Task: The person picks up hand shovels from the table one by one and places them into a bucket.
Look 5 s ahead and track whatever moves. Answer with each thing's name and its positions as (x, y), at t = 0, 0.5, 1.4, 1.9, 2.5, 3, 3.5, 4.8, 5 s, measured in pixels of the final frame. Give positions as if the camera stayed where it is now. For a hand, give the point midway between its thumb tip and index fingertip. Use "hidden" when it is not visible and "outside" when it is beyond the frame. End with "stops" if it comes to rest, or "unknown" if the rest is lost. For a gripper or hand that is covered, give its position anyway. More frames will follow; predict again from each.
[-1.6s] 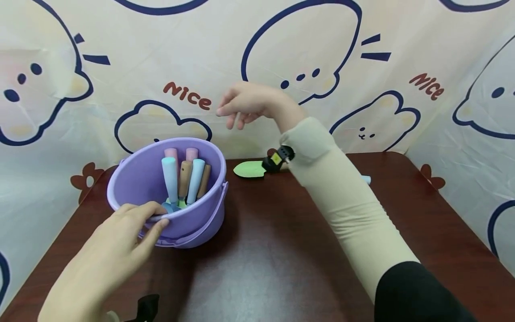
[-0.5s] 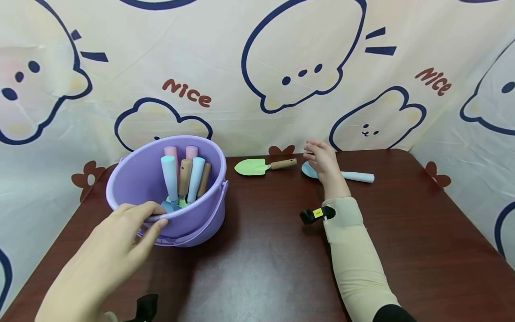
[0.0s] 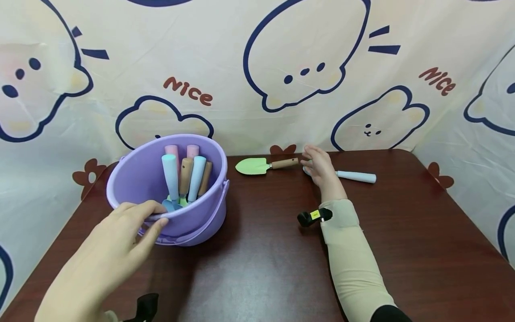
green shovel with wooden handle: (267, 165) (267, 165) (261, 168) (263, 166) (269, 168) (273, 167) (284, 165) (288, 147) (286, 146)
right hand: (302, 146) (295, 150) (280, 161) (284, 152) (289, 147) (293, 142) (305, 138) (321, 116) (322, 114)

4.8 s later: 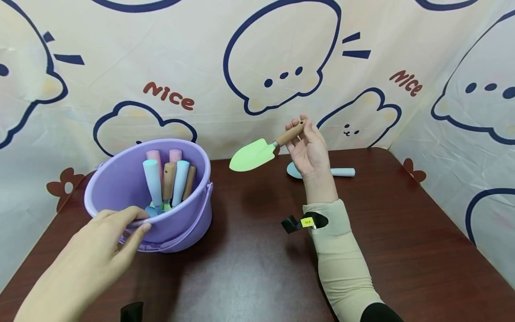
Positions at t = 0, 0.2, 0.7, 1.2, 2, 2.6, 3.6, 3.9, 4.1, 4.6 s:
green shovel with wooden handle: (270, 148) (268, 147) (260, 149) (254, 152) (232, 145) (198, 137) (147, 131) (138, 134) (136, 146) (140, 165)
right hand: (301, 117) (301, 115) (293, 112) (286, 111) (262, 96) (217, 79) (137, 73) (118, 79) (108, 90) (99, 126)

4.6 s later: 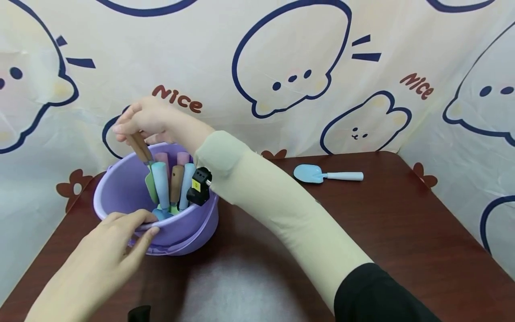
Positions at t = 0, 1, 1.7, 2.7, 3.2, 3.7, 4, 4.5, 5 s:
green shovel with wooden handle: (149, 167) (153, 182) stops
right hand: (109, 128) (132, 152) (175, 121) (376, 138) (377, 162) (362, 164) (358, 165) (353, 175) (353, 174)

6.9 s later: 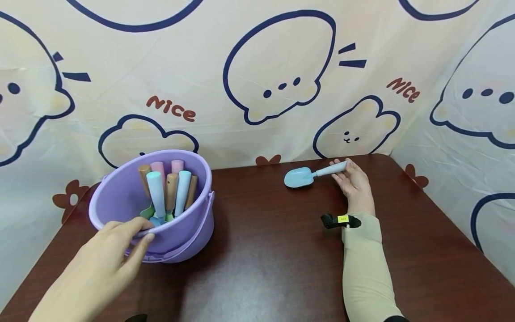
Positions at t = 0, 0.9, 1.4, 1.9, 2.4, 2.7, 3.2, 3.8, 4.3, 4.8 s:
light blue shovel: (316, 174) (316, 161) (316, 152) (311, 149) (303, 146) (289, 149) (259, 151) (219, 140) (197, 140) (185, 148)
right hand: (343, 159) (345, 148) (350, 137) (345, 130) (338, 122) (324, 120) (290, 113) (237, 86) (190, 82) (157, 100)

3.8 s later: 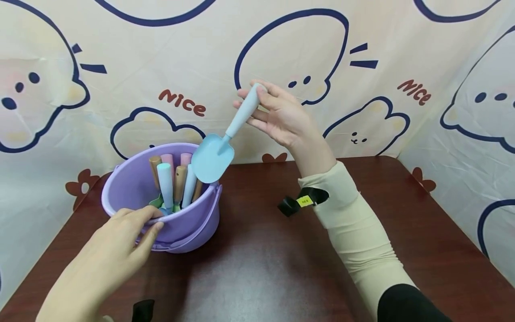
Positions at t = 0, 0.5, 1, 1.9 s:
light blue shovel: (229, 135) (207, 134) (195, 142) (196, 169)
right hand: (249, 82) (204, 77) (171, 94) (173, 143)

